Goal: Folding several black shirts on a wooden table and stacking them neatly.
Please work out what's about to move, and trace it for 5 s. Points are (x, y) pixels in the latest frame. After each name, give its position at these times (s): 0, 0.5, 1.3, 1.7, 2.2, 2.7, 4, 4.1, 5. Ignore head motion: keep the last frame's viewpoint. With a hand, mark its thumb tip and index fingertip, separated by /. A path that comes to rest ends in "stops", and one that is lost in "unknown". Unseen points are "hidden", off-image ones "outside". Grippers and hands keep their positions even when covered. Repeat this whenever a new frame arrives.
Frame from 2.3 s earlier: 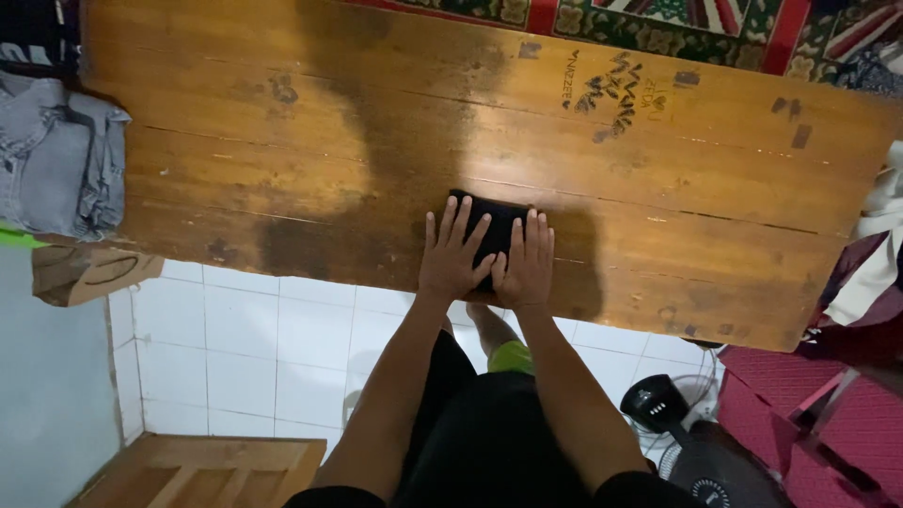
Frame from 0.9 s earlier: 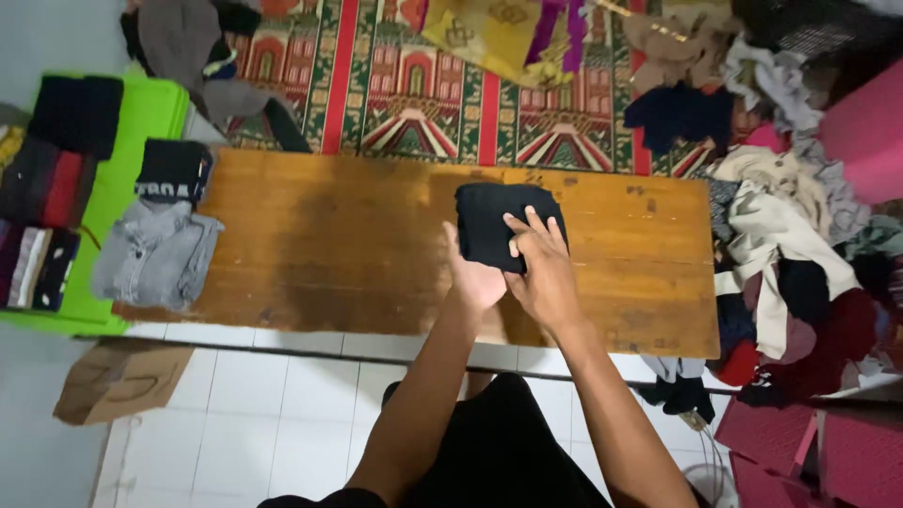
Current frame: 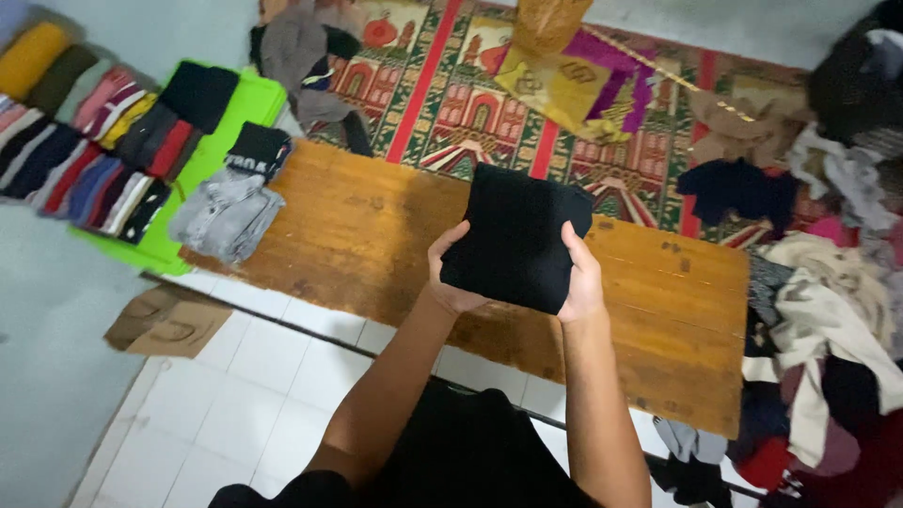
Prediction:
folded black shirt: (516, 240) (435, 281) (3, 283) outside outside outside outside outside outside
left hand: (463, 224)/(502, 214) (359, 327)/(399, 285) (70, 313)/(113, 284) (10, 318)/(17, 289) outside outside outside outside outside
right hand: (568, 228)/(533, 215) (467, 247)/(438, 251) (155, 241)/(148, 237) (63, 235)/(62, 237) outside outside outside outside outside

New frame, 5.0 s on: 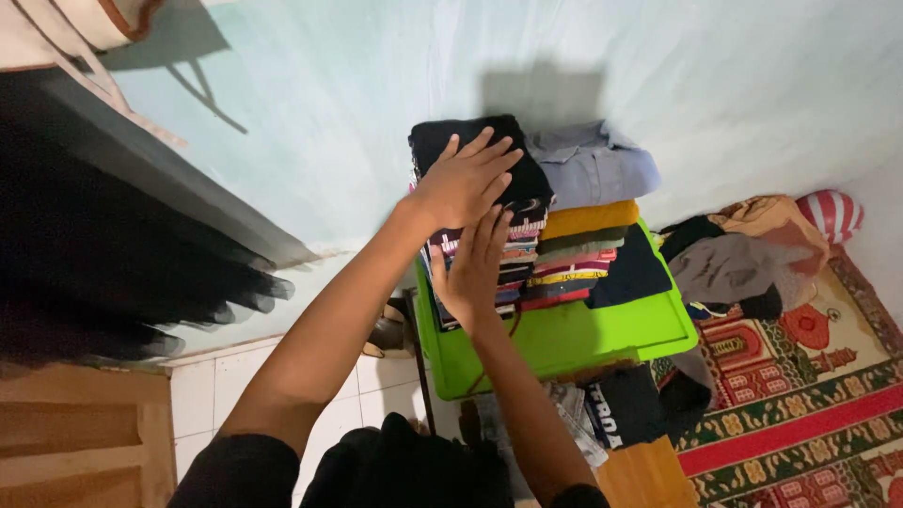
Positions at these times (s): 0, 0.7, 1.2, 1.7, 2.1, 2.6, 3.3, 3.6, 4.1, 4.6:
left hand: (507, 179)/(518, 152) (510, 195)/(525, 168) (518, 194)/(530, 167) (499, 240)/(518, 183) (475, 253)/(479, 200) (436, 336)/(433, 283) (414, 395)/(424, 346) (400, 444)/(415, 395) outside outside
right hand: (435, 244)/(479, 209) (443, 266)/(486, 242) (448, 279)/(478, 254) (490, 240)/(540, 235) (454, 270)/(492, 246) (453, 315)/(483, 286) (446, 423)/(475, 404) (427, 486)/(456, 473) outside outside

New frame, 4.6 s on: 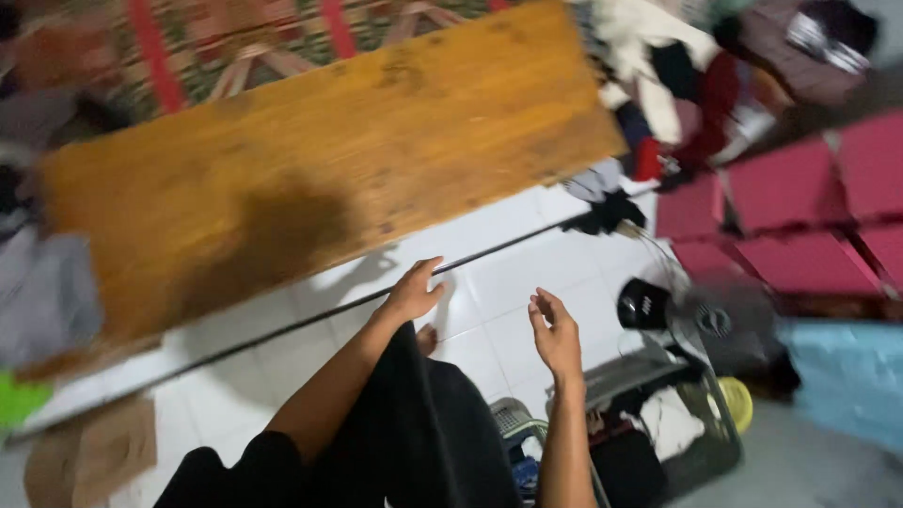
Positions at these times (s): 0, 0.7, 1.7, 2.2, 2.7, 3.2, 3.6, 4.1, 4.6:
black long-sleeved shirt: (674, 68) (674, 68) (674, 68) (654, 68) (703, 17) (725, 25) outside outside outside
left hand: (446, 285)/(442, 255) (578, 208)/(576, 199) (597, 99)/(590, 96) (615, 90)/(611, 87) (618, 102)/(604, 94) (649, 92)/(655, 79) (700, 31)/(688, 18) outside (423, 47)/(414, 32)
right hand: (532, 307)/(539, 292) (606, 256)/(604, 247) (639, 100)/(638, 98) (644, 93)/(647, 100) (675, 83)/(670, 87) (695, 69)/(686, 66) outside outside outside

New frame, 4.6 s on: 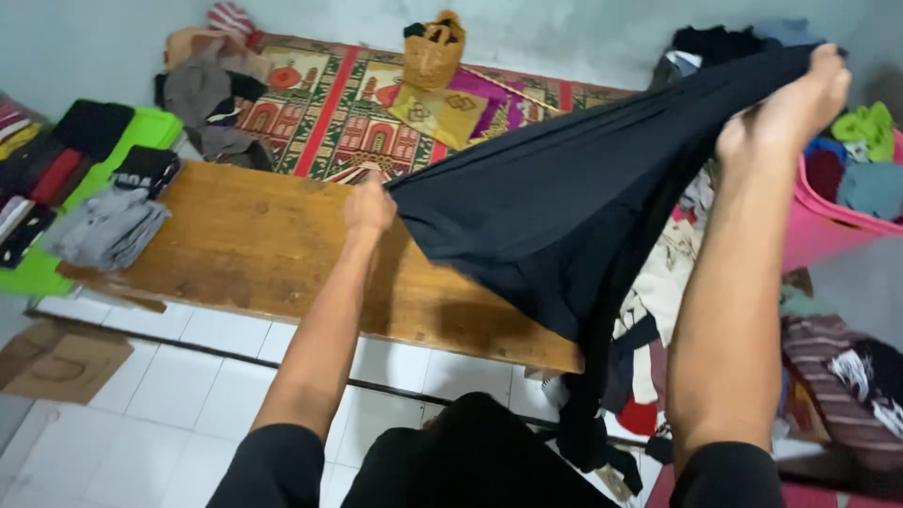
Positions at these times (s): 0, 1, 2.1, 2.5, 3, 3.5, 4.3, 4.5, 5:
black long-sleeved shirt: (571, 205) (376, 58) outside (294, 54) (383, 228) (401, 238) (391, 247) (389, 251) (359, 158)
left hand: (383, 196)/(382, 183) outside outside outside (288, 344)/(287, 346) (339, 278)/(325, 283) (340, 277)/(339, 285) (335, 290)/(336, 295) (209, 108)/(224, 113)
right hand: (836, 43)/(815, 53) outside outside outside (501, 229)/(505, 230) (488, 260)/(503, 243) (482, 261)/(494, 250) (484, 255)/(488, 259) (490, 107)/(496, 80)

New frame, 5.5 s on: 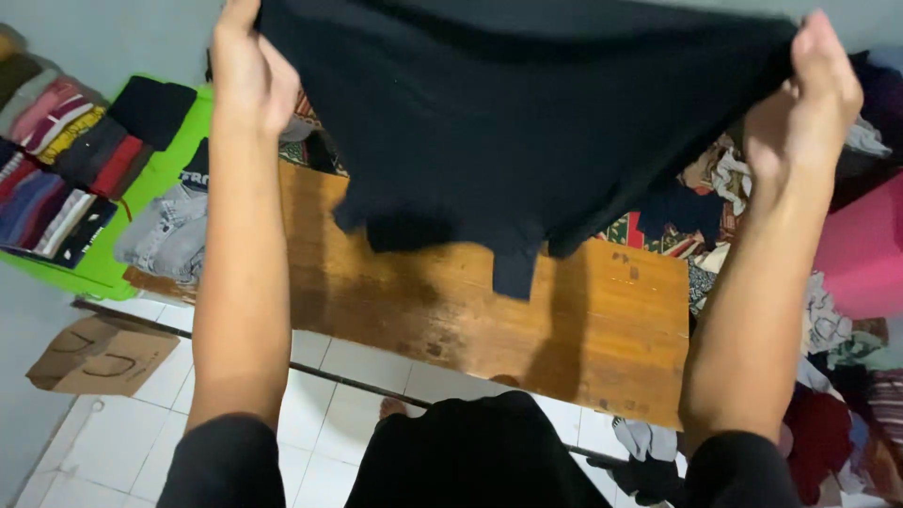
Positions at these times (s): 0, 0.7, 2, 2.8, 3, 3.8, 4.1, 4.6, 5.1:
black long-sleeved shirt: (508, 120) (479, 284) (473, 264) (454, 230) (464, 245) (453, 248) (626, 217) (537, 324) (562, 306)
right hand: (800, 47)/(811, 14) (576, 370)/(583, 372) (574, 325)/(581, 332) (475, 309)/(474, 294) (499, 302)/(499, 287) (533, 335)/(531, 318) (527, 314)/(520, 302) (622, 350)/(594, 327) (724, 323)/(699, 318)

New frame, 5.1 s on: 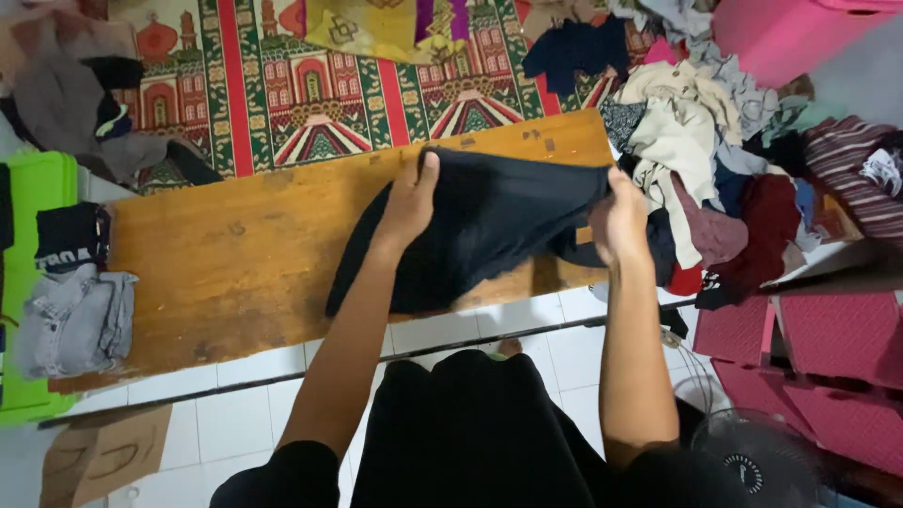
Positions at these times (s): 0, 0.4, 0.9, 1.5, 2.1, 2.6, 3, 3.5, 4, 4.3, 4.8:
black long-sleeved shirt: (466, 226) (499, 154) (487, 165) (487, 180) (458, 176) (453, 192) (448, 206) (438, 164) (400, 61) (426, 170) (430, 240)
left hand: (430, 156)/(440, 158) (455, 178)/(466, 164) (404, 156)/(386, 134) (392, 169)/(407, 166) (317, 160)/(293, 124) (284, 162)/(265, 161) (270, 187)/(252, 181) (199, 100)/(192, 115) (141, 6)/(116, 8) (238, 191)/(225, 194) (333, 339)/(333, 328)
right hand: (615, 169)/(594, 174) (594, 56)/(578, 32) (563, 62)/(550, 21) (567, 84)/(558, 56) (593, 83)/(598, 50) (603, 56)/(595, 45) (582, 107)/(579, 76) outside outside (595, 103)/(594, 71) (585, 252)/(583, 234)

